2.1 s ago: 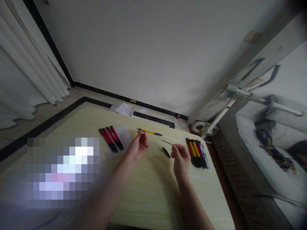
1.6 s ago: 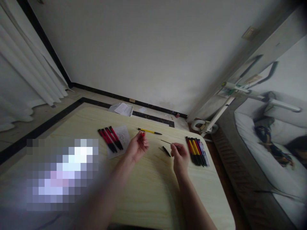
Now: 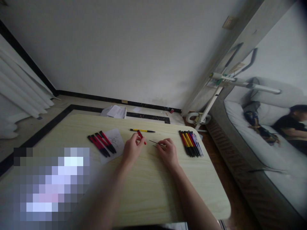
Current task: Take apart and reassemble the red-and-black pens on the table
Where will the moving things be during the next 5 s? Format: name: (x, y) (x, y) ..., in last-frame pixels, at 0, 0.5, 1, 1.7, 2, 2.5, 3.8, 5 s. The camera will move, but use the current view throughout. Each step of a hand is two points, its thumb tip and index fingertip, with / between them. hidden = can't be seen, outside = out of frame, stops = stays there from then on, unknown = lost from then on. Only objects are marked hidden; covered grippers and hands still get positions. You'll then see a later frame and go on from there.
red pen barrel: (141, 137) (141, 137) (142, 137) (142, 136) (140, 135) (146, 138) (149, 140) (137, 134)
thin pen refill: (154, 142) (153, 144) (154, 146) (155, 148) (149, 143) (153, 144) (155, 144) (152, 144)
left hand: (145, 139)/(142, 140) (145, 139)/(143, 141) (145, 141)/(144, 141) (145, 138)/(144, 139) (139, 135)/(141, 135) (146, 139)/(148, 136) (150, 140)/(152, 140) (136, 134)/(137, 133)
right hand: (159, 145)/(158, 144) (160, 146)/(159, 145) (165, 158)/(163, 155) (163, 152)/(162, 152) (153, 144)/(152, 143) (159, 144)/(159, 143) (158, 145)/(157, 145) (159, 149)/(157, 148)

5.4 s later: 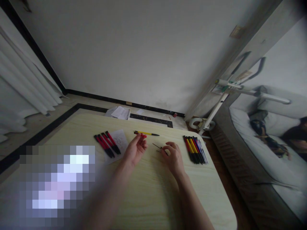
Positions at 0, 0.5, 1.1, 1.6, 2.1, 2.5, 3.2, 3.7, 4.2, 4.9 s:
red pen barrel: (142, 135) (140, 135) (148, 139) (141, 135) (139, 135) (142, 136) stops
thin pen refill: (158, 146) (156, 145) (158, 148) (148, 136) (150, 138) (154, 141) (158, 144) (158, 144) (158, 143) (155, 140)
left hand: (140, 135)/(142, 134) (140, 134)/(142, 133) (151, 139)/(151, 140) (138, 135)/(139, 134) (140, 135)/(140, 134) (143, 136)/(144, 135) (147, 137)/(147, 137) (147, 137)/(147, 137) (146, 137)/(146, 137) (144, 137)/(145, 136)
right hand: (164, 150)/(162, 150) (162, 150)/(161, 151) (161, 151)/(159, 151) (158, 162)/(159, 160) (158, 159)/(156, 160) (166, 149)/(164, 148) (166, 148)/(164, 148) (165, 149)/(164, 148) (167, 148)/(165, 148) (178, 145)/(175, 145)

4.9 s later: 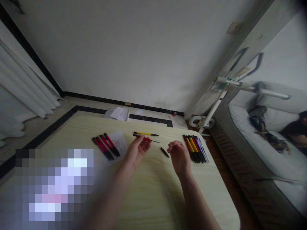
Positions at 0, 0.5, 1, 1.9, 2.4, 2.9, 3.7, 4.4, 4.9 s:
thin pen refill: (154, 141) (149, 137) (148, 139) (153, 142) (153, 144) hidden hidden hidden hidden
black pen grip tip: (165, 152) (165, 152) (164, 151) (163, 146) (162, 146) (160, 147) (159, 146) stops
left hand: (143, 138)/(144, 137) (138, 136)/(139, 135) (138, 136)/(138, 135) (143, 137)/(142, 137) (144, 138)/(144, 138) (148, 139)/(147, 139) stops
right hand: (177, 145)/(174, 145) (177, 144)/(177, 148) (165, 153)/(166, 153) (166, 148)/(164, 146) (165, 149)/(163, 146) (163, 149)/(163, 148) (163, 149)/(164, 146) (164, 148)/(162, 150) (162, 150)/(162, 148)

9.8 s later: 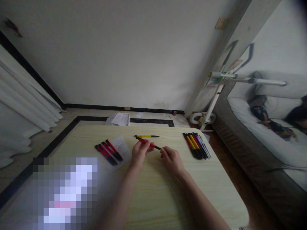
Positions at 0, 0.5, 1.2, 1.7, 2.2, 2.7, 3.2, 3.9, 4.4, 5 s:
red pen barrel: (147, 143) (148, 143) (149, 143) (151, 142) (149, 142) (173, 138) (187, 141) stops
black pen grip tip: (158, 148) (160, 149) (161, 149) (161, 148) (158, 149) (182, 148) (194, 150) (191, 151) (192, 154) (192, 154)
left hand: (151, 142)/(151, 142) (149, 142)/(149, 142) (149, 142)/(151, 144) (150, 143)/(151, 142) (151, 141)/(153, 142) (151, 143)/(156, 147) (152, 144)/(156, 149) (151, 146)/(156, 152) unknown
right hand: (165, 150)/(163, 156) (161, 154)/(162, 151) (162, 153)/(163, 159) (164, 150)/(165, 159) (160, 152)/(159, 153) (180, 150)/(179, 147) (192, 150)/(190, 147) (188, 154)/(190, 149) (143, 153)/(144, 150) (118, 156)/(123, 154)

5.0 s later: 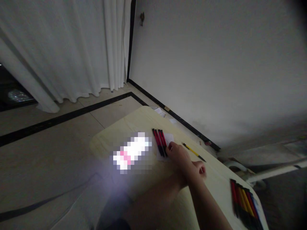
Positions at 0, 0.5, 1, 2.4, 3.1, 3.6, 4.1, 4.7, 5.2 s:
red-and-black pen: (164, 139) (164, 141) (195, 137) (198, 159) (198, 159) (197, 158) (198, 162) (194, 161) (195, 161)
left hand: (203, 174)/(206, 174) (206, 174)/(208, 172) (200, 156)/(202, 160) (205, 155)/(201, 166) (207, 156)/(201, 170) (205, 154)/(198, 166) (209, 156)/(200, 165) (203, 153)/(197, 164) (207, 148)/(208, 154)
right hand: (168, 148)/(170, 149) (166, 147)/(169, 150) (198, 147)/(196, 149) (219, 172)/(212, 183) (217, 172)/(210, 181) (218, 174)/(211, 180) (214, 174)/(215, 187) (206, 172)/(202, 179) (208, 175)/(208, 186)

